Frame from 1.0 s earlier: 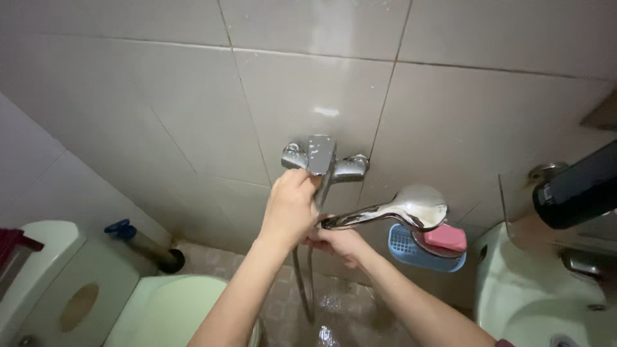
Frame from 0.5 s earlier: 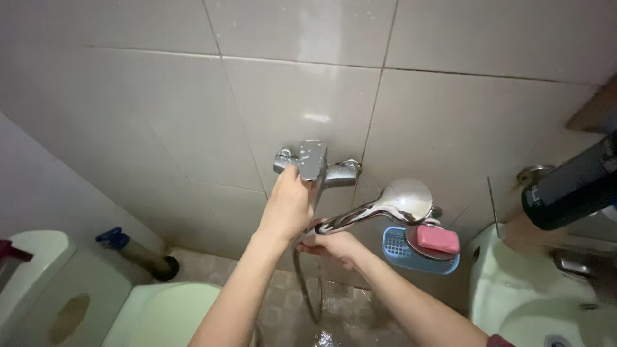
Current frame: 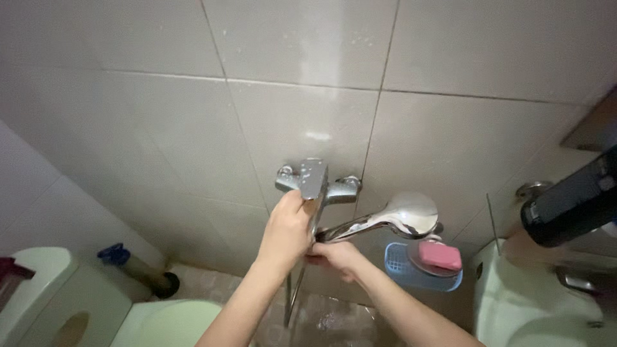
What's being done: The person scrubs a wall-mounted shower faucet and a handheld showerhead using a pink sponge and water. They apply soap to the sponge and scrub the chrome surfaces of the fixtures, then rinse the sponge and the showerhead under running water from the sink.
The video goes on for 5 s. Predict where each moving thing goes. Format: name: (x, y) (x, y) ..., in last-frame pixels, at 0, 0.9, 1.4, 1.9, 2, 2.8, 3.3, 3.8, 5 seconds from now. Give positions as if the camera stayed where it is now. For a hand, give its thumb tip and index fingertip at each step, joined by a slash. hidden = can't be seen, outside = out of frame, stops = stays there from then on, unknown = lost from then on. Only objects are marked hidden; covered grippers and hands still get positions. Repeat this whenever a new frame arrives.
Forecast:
chrome handheld showerhead with metal hose: (386, 218) (387, 215) (400, 215) (404, 263) (410, 265) (430, 271) (405, 276) (432, 283) (395, 263)
left hand: (309, 216)/(318, 195) (300, 245)/(308, 246) (297, 251)/(311, 262) (307, 242)/(321, 250) (316, 247)/(329, 251) (309, 241)/(321, 252) (327, 267)/(338, 270) (305, 257)/(314, 267) (288, 283)/(303, 299)
right hand: (310, 247)/(305, 241) (309, 245)/(309, 236) (320, 240)/(324, 232) (314, 242)/(314, 241) (325, 239)/(325, 236) (336, 240)/(330, 237) (329, 229)/(327, 228) (320, 264)/(324, 262) (325, 242)/(323, 240)

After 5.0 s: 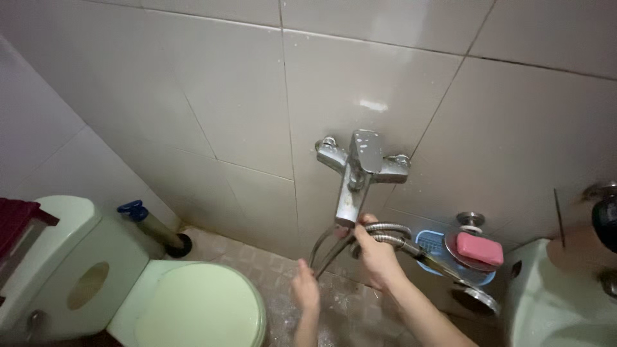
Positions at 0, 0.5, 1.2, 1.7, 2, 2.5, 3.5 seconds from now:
chrome handheld showerhead with metal hose: (424, 256) (391, 234) (457, 249) (417, 250) (402, 244) (405, 247) (463, 308)
left hand: (303, 263)/(317, 281) (311, 242)/(325, 241) (317, 253)/(329, 268) (349, 253)/(350, 248) (334, 237)/(337, 234) (314, 275)/(323, 282) (343, 224)/(347, 222)
right hand: (355, 227)/(352, 224) (326, 228)/(324, 223) (373, 239)/(373, 239) (351, 237)/(345, 244) (341, 226)/(336, 235) (343, 223)/(343, 218) (416, 346)/(419, 344)

